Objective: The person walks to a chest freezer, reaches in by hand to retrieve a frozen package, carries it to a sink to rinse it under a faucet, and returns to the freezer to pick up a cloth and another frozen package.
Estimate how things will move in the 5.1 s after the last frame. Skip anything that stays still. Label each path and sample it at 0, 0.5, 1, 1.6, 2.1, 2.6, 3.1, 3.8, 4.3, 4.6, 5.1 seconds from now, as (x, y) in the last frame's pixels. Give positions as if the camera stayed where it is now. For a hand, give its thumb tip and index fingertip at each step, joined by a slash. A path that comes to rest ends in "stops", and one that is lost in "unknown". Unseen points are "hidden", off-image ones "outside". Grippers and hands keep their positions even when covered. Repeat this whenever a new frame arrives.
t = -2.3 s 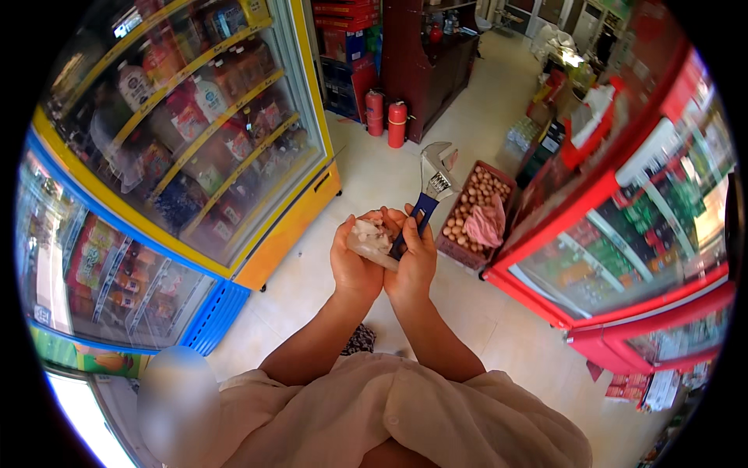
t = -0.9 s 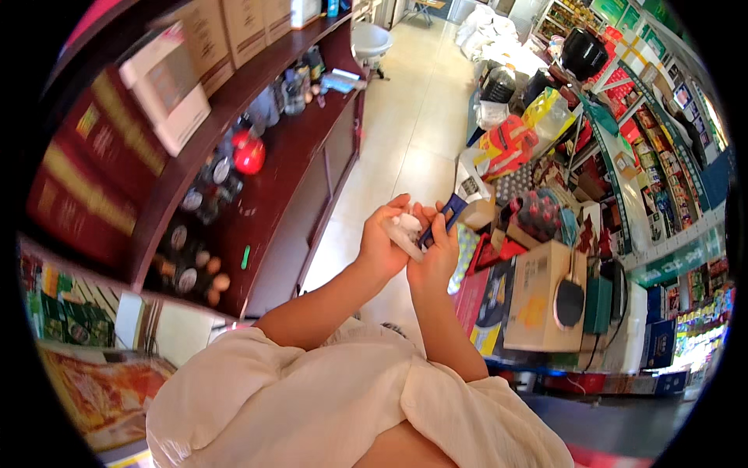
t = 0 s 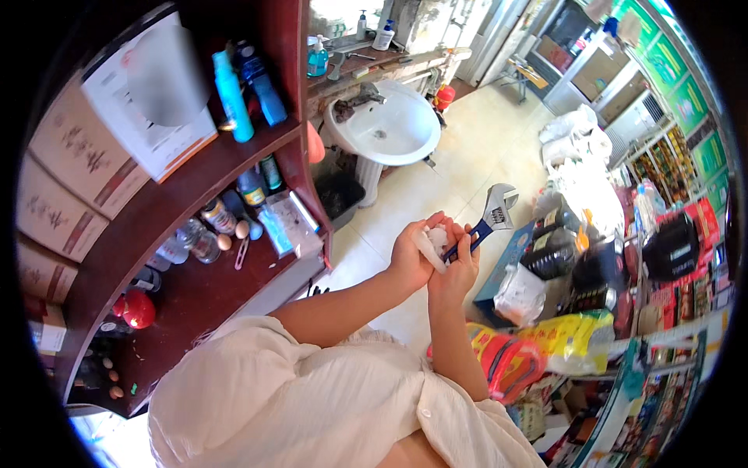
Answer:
blue-handled adjustable wrench: (482, 228) (431, 118) (427, 106) (437, 103) (445, 105) (414, 109) (388, 114) (425, 101) (444, 75) (457, 55) (431, 107)
white ice chunks: (431, 246) (405, 145) (383, 132) (383, 132) (386, 128) (385, 129) (385, 126) (386, 123) (386, 123) hidden hidden
left hand: (423, 221)/(441, 215) (395, 133)/(405, 127) (375, 123)/(371, 121) (372, 132)/(367, 125) (375, 125)/(378, 124) (380, 128)/(373, 127) (383, 132)/(377, 130) (369, 97)/(352, 115) (371, 103)/(356, 111) (406, 107)/(397, 93) (429, 169)/(413, 158)
right hand: (467, 236)/(467, 227) (424, 123)/(421, 122) (428, 114)/(424, 114) (438, 109)/(434, 110) (445, 111)/(440, 112) (416, 113)/(412, 115) (387, 118)/(383, 119) (427, 108)/(424, 108) (443, 86)/(440, 84) (447, 66)/(444, 67) (423, 116)/(431, 124)

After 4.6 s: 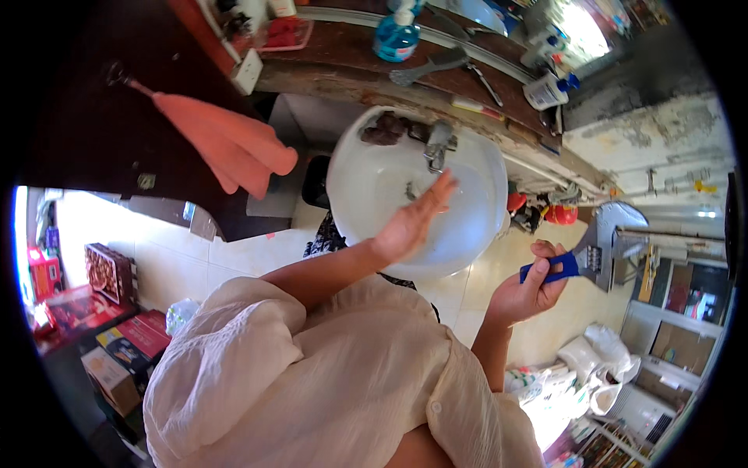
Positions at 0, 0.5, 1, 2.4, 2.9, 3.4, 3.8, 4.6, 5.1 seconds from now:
blue-handled adjustable wrench: (579, 262) (483, 243) (326, 289) (94, 207) (74, 191) (63, 180) (59, 181) (36, 276) (52, 304)
left hand: (435, 217)/(450, 185) (373, 297)/(378, 267) (245, 335)/(231, 313) (122, 283)/(127, 286) (59, 248)/(60, 248) (78, 254)/(81, 255) (46, 249)/(48, 250) (36, 278)/(37, 274) (53, 307)/(52, 305)
right hand: (541, 254)/(541, 246) (461, 240)/(456, 258) (319, 298)/(321, 296) (96, 207)/(99, 201) (87, 177)/(91, 173) (64, 178)/(66, 175) (61, 182)/(61, 179) (34, 275)/(36, 273) (44, 287)/(45, 285)

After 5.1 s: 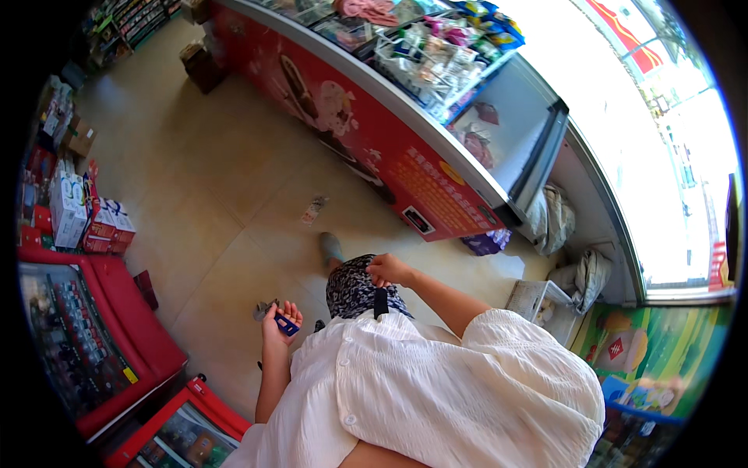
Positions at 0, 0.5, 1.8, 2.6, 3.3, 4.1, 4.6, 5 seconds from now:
blue-handled adjustable wrench: (278, 318) (290, 298) (281, 316) (345, 288) (426, 254) (470, 211) (482, 207) (485, 204)
slim silver printed packet: (313, 209) (313, 209) (306, 226) (532, 249) (565, 157) (498, 126) (480, 130) (464, 118)
left hand: (273, 302)/(278, 311) (284, 288)/(293, 293) (273, 304)/(281, 307) (336, 271)/(346, 280) (419, 236)/(428, 241) (469, 202)/(471, 200) (480, 198)/(483, 204) (485, 194)/(486, 203)
right hand: (368, 269)/(371, 274) (348, 247)/(349, 240) (322, 248)/(326, 238) (524, 262)/(524, 263) (561, 168)/(559, 168) (506, 130)/(503, 122) (488, 138)/(487, 129) (469, 145)/(467, 126)

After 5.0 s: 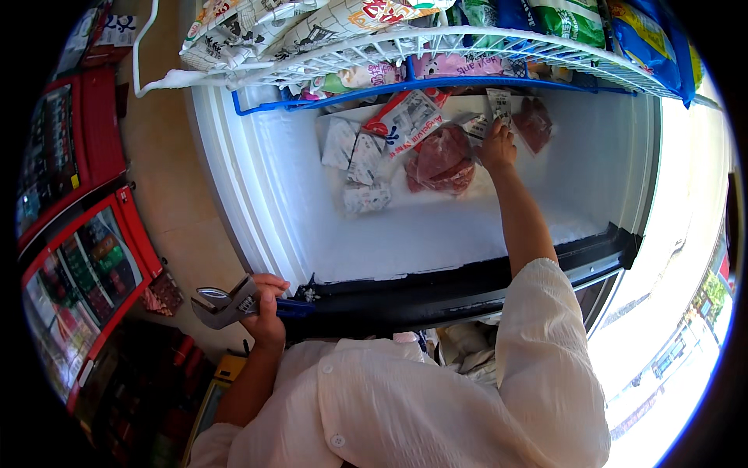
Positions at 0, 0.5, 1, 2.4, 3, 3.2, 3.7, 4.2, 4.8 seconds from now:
blue-handled adjustable wrench: (251, 304) (250, 307) (251, 311) (261, 309) (260, 311) (261, 312) (262, 313) (262, 314) (257, 322)
yellowish silver packet: (472, 126) (509, 138) stops
white printed packet: (367, 197) (367, 197) (367, 197) (378, 207) (479, 130) (471, 129) (478, 135) stops
white printed packet: (339, 143) (339, 143) (339, 143) (339, 143) (339, 143) (339, 143) (368, 143) (387, 135) (387, 135)
white printed packet: (366, 158) (366, 158) (366, 158) (366, 158) (366, 158) (366, 158) (381, 148) (412, 147) (412, 147)
left hand: (267, 291)/(276, 295) (266, 294)/(275, 298) (274, 295)/(281, 300) (282, 292)/(284, 288) (283, 290)/(284, 289) (284, 292)/(285, 290) (283, 291)/(287, 288) (282, 294)/(285, 291) (281, 298)/(288, 303)
right hand: (476, 145)/(498, 120) (470, 159)/(466, 130) (447, 165)/(437, 158) (404, 208)/(401, 179) (489, 151)/(497, 120) (475, 140)/(481, 110) (348, 158)/(336, 137) (352, 148)/(344, 134) (336, 156)/(331, 140)

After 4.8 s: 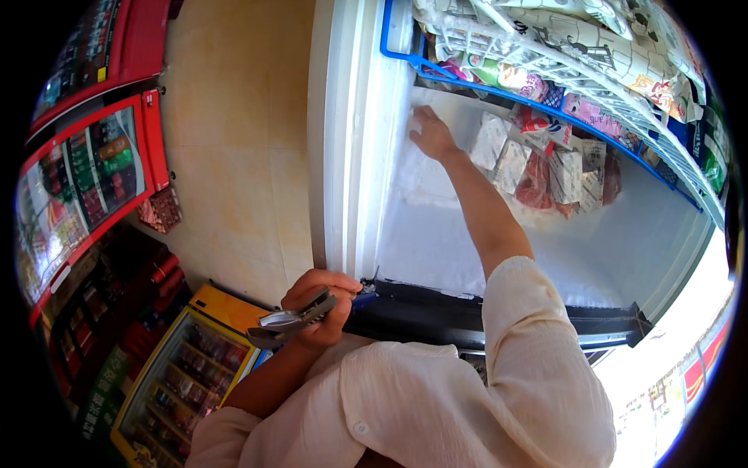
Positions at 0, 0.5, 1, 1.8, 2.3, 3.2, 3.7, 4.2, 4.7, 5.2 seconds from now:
blue-handled adjustable wrench: (306, 316) (306, 313) (303, 308) (309, 313) (312, 314) (314, 308) (321, 284) (336, 296) (633, 232) (675, 36)
left hand: (347, 296)/(349, 300) (344, 291)/(348, 295) (342, 294)/(346, 297) (343, 298)/(345, 299) (349, 296)/(351, 295) (349, 290)/(352, 289) (350, 272)/(352, 271) (354, 278)/(374, 285) (421, 323)/(450, 266) (363, 174)/(302, 122)
right hand: (413, 134)/(413, 115) (399, 180)/(402, 167) (484, 208)/(484, 204) (473, 214)/(488, 196) (478, 190)/(478, 184) (440, 179)/(432, 174) (480, 203)/(483, 200) (452, 265)/(459, 241) (570, 262)/(581, 253) unknown

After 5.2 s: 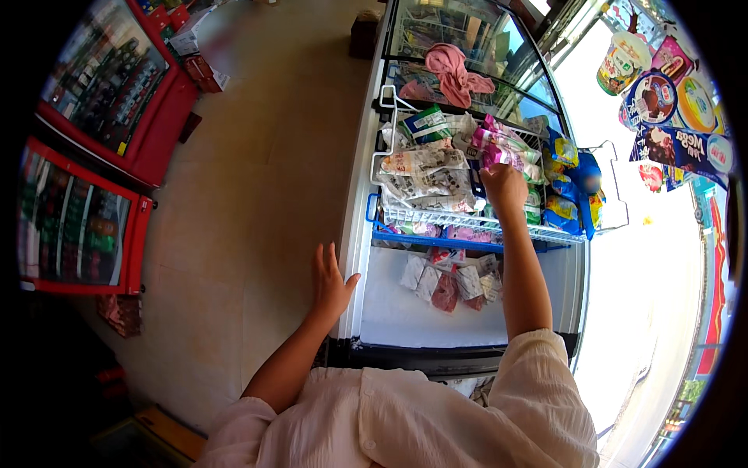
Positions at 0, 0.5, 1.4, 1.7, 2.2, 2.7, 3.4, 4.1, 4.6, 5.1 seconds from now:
pink cleaning cloth: (453, 74) (448, 74) (541, 278) (533, 308) (506, 312) (420, 295) (361, 277) (468, 291) (532, 282) (516, 283)
small bag of dark meat: (508, 276) (508, 276) (508, 276) (508, 276) (508, 276) (508, 276) (495, 272) (483, 264) stops
left hand: (356, 274)/(332, 245) (361, 279)/(336, 252) (357, 268)/(332, 244) (354, 269)/(331, 245) (346, 270)/(326, 245) (411, 296)/(420, 281) (370, 284)/(365, 265) (469, 320)/(462, 273) (350, 266)/(346, 221) (342, 266)/(343, 222)
right hand: (486, 174)/(491, 175) (458, 91)/(459, 66) (576, 273)/(565, 255) (536, 307)/(540, 300) (505, 306)/(510, 303) (456, 289)/(456, 273) (474, 275)/(483, 276) (461, 278)/(444, 272) (510, 276)/(515, 267) (500, 275)/(504, 272)

